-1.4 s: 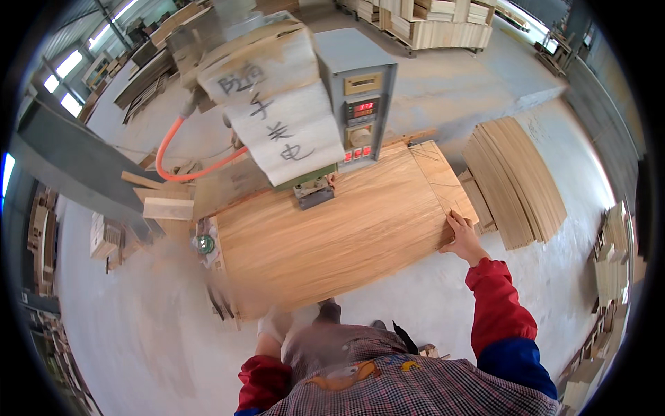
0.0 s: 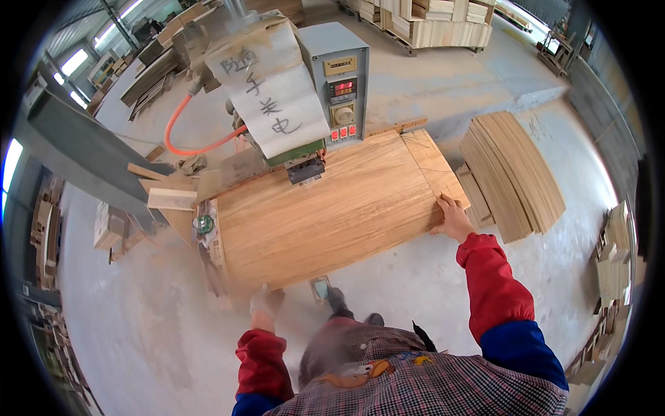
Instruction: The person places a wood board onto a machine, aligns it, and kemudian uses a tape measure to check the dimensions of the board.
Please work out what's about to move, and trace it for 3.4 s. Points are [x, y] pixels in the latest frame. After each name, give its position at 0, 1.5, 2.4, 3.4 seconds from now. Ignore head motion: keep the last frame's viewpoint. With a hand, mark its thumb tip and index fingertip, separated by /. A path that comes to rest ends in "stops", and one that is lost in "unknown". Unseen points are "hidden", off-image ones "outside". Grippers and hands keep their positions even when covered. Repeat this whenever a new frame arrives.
wood board with a small stamped mark: [327, 216] [458, 219] [577, 170] [549, 166]
plain light wood board: [513, 172] [513, 172] [504, 177] [496, 182]
left hand: [262, 284]/[269, 286] [383, 246]/[382, 242] [526, 198]/[519, 194] [516, 212]/[511, 210]
right hand: [434, 236]/[441, 198] [524, 264]/[517, 262] [587, 221]/[585, 218] [546, 238]/[543, 238]

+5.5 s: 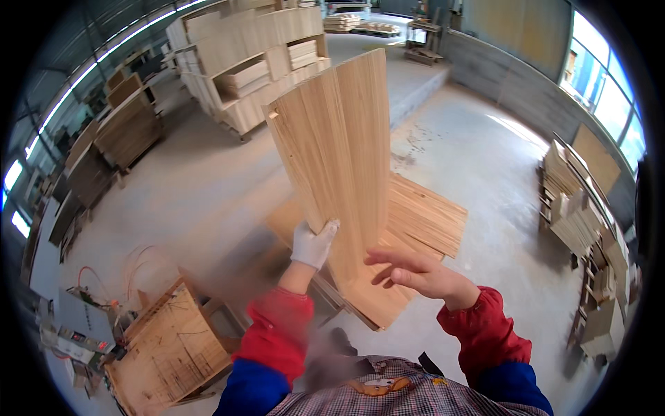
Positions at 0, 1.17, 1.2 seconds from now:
plain light wood board: [339, 166] [261, 368] [258, 371]
left hand: [335, 221]/[334, 220] [280, 403]/[277, 394] [276, 405]/[273, 396]
right hand: [396, 273]/[377, 252] [375, 296]/[373, 296] [369, 298]/[368, 297]

